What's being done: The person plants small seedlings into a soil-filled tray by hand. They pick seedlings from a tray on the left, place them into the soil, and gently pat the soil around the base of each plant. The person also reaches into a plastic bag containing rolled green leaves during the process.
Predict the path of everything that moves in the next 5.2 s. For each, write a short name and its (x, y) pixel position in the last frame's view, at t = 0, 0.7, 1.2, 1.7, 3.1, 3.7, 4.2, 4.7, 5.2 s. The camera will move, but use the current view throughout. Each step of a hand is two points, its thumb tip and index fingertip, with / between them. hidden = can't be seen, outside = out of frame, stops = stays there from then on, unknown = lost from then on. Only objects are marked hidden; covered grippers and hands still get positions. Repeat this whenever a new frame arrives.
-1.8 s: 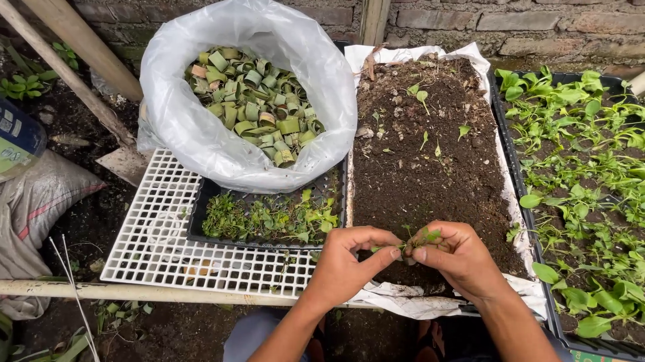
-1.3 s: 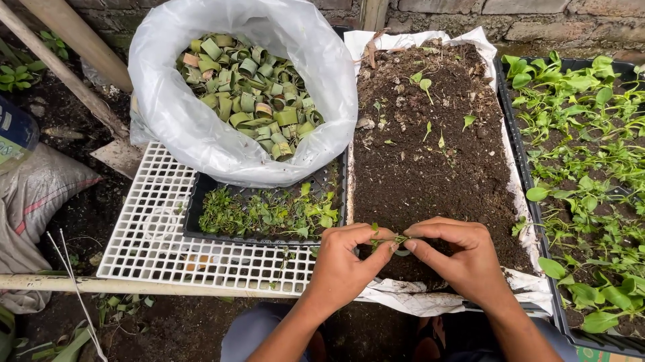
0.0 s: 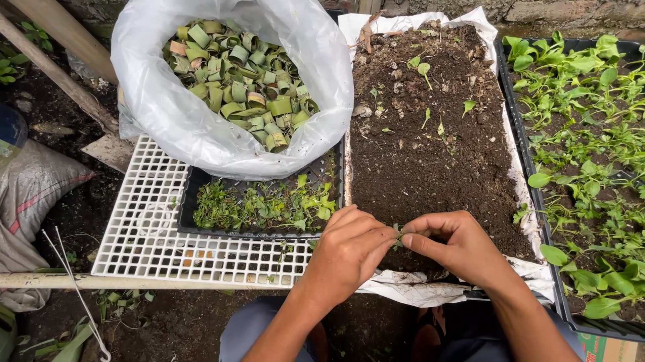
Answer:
small dark-green seedling: (396, 237) (351, 207) (355, 204) (408, 198) (405, 208) (403, 207) (402, 206) (403, 205) (404, 197)
left hand: (396, 241)/(397, 234) (343, 208)/(348, 204) (347, 207)/(352, 195) (408, 195)/(413, 186) (402, 198)/(407, 200) (399, 196)/(404, 197) (397, 198)/(400, 201) (397, 197)/(401, 197) (401, 196)/(409, 189)
right hand: (404, 242)/(397, 238) (410, 220)/(400, 196) (368, 260)/(372, 243) (421, 269)/(406, 256) (463, 148)/(444, 159) (475, 151)/(450, 164) (427, 211)/(412, 195) (440, 222)/(419, 204) (431, 224)/(409, 213)

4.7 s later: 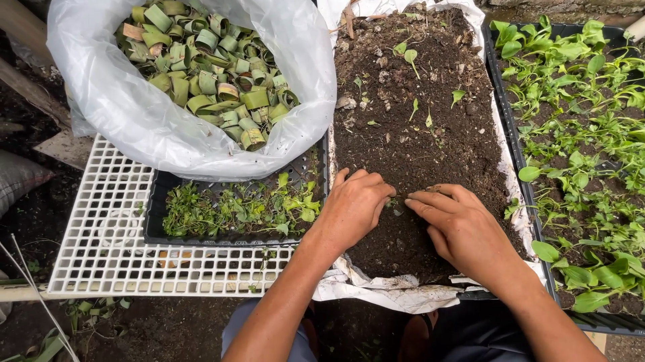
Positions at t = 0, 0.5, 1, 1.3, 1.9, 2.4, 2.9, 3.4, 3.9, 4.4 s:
small dark-green seedling: (393, 206) (394, 198) (394, 207) (364, 221) (370, 227) (370, 225) (384, 227) (380, 227) (374, 229) (375, 232)
rolled green leaf ring: hidden (397, 205) (400, 209) (372, 222) (377, 224) (375, 228) (388, 222) (383, 225) hidden hidden
left hand: (387, 198)/(391, 198) (391, 198)/(399, 189) (387, 205)/(393, 202) (358, 222)/(369, 210) (366, 225)/(367, 219) (366, 224)/(370, 226) (375, 220)/(381, 217) (374, 226)/(380, 217) (372, 231)/(376, 226) (373, 235)/(376, 228)
right hand: (432, 224)/(410, 205) (423, 226)/(399, 214) (399, 221)/(399, 198) (378, 235)/(374, 214) (380, 236)/(378, 216) (407, 243)/(400, 233) (402, 225)/(388, 211) (409, 249)/(386, 214) (402, 259)/(380, 220) (406, 254)/(381, 216)

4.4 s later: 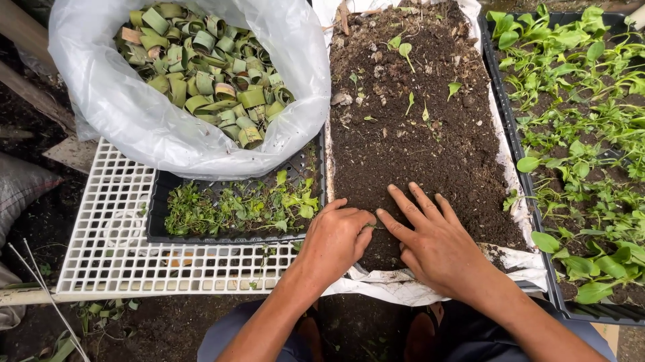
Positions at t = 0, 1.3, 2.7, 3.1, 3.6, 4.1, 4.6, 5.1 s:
small dark-green seedling: (372, 226) (364, 225) (364, 227) (363, 206) (363, 199) (362, 202) (361, 210) (356, 212)
left hand: (370, 229)/(373, 222) (354, 222)/(360, 225) (352, 227)/(356, 222) (363, 228)/(361, 183) (388, 224)/(348, 177) (386, 219)/(346, 176) (385, 217)/(347, 176) (381, 222)/(345, 176)
right hand: (404, 248)/(378, 211) (397, 218)/(379, 202) (378, 250)/(369, 204) (376, 231)/(376, 200) stops

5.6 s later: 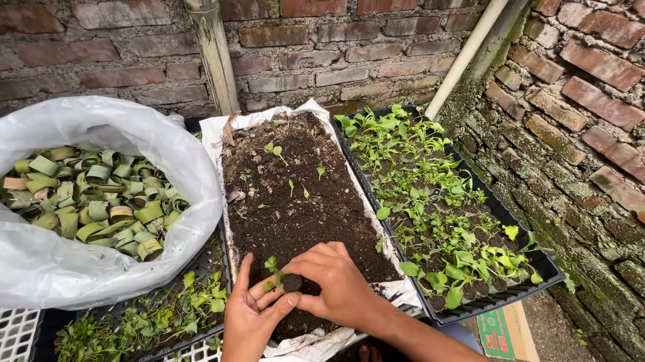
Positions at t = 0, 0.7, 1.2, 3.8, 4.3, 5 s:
left hand: (292, 298)/(248, 257) (291, 293)/(262, 255) (293, 294)/(267, 255) (146, 167)/(141, 156) (113, 171)/(126, 173) (210, 229)/(218, 248)
right hand: (282, 299)/(283, 274) (421, 194)/(422, 190) (424, 202)/(424, 195) (310, 302)/(308, 291) unknown

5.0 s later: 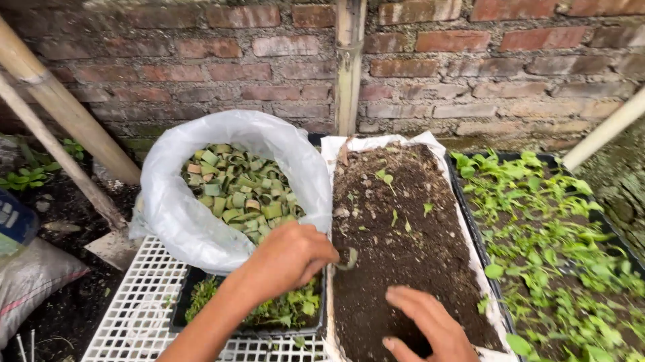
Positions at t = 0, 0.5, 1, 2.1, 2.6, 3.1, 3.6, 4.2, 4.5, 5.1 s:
rolled green leaf ring: (346, 258) (405, 308) (385, 319) (390, 323) (387, 327) (386, 327) (386, 329) (385, 331) (384, 331) (380, 335)
left hand: (322, 248)/(325, 268) (371, 312)/(377, 295) (250, 271)/(246, 259) (155, 285)/(138, 275) (175, 288)/(181, 282) (196, 301)/(199, 293) (185, 286)/(185, 275) (277, 302)/(280, 289) (279, 295)/(282, 285) (259, 277)/(263, 279)
right hand: (388, 340)/(388, 300) (393, 320)/(387, 290) (377, 332)/(371, 315) (380, 338)/(374, 311) (384, 330)/(377, 313) (381, 333)/(377, 317) (381, 336)/(377, 320) (377, 338)/(373, 320) (378, 340)/(374, 323) (378, 332)/(374, 311)

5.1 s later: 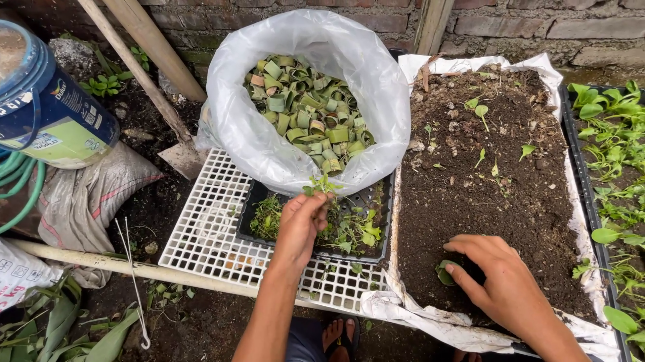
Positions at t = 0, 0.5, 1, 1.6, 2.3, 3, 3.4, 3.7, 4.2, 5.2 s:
light-green broad-leaved seedling: (322, 187) (374, 215) (328, 191) (357, 206) (334, 199) (381, 251) (402, 253) (413, 245) (455, 232) (475, 243)
small thin seedling with soil on its roots: (331, 203) (371, 237) (401, 208) hidden hidden hidden hidden hidden hidden hidden
left hand: (326, 197)/(330, 199) (378, 224)/(378, 227) (329, 204)/(331, 202) (361, 212)/(365, 218) (345, 205)/(346, 202) (401, 256)/(402, 212) (416, 252)/(422, 241) (431, 243)/(434, 233) (466, 232)/(471, 221) (485, 279)/(492, 234)
right hand: (448, 270)/(444, 249) (378, 234)/(375, 230) (407, 205)/(399, 198) (357, 227)/(350, 223) (358, 224)/(354, 204) (403, 240)/(396, 240) (436, 253)/(431, 254) (454, 247)/(449, 221) (482, 234)/(471, 231) (480, 245)/(460, 249)

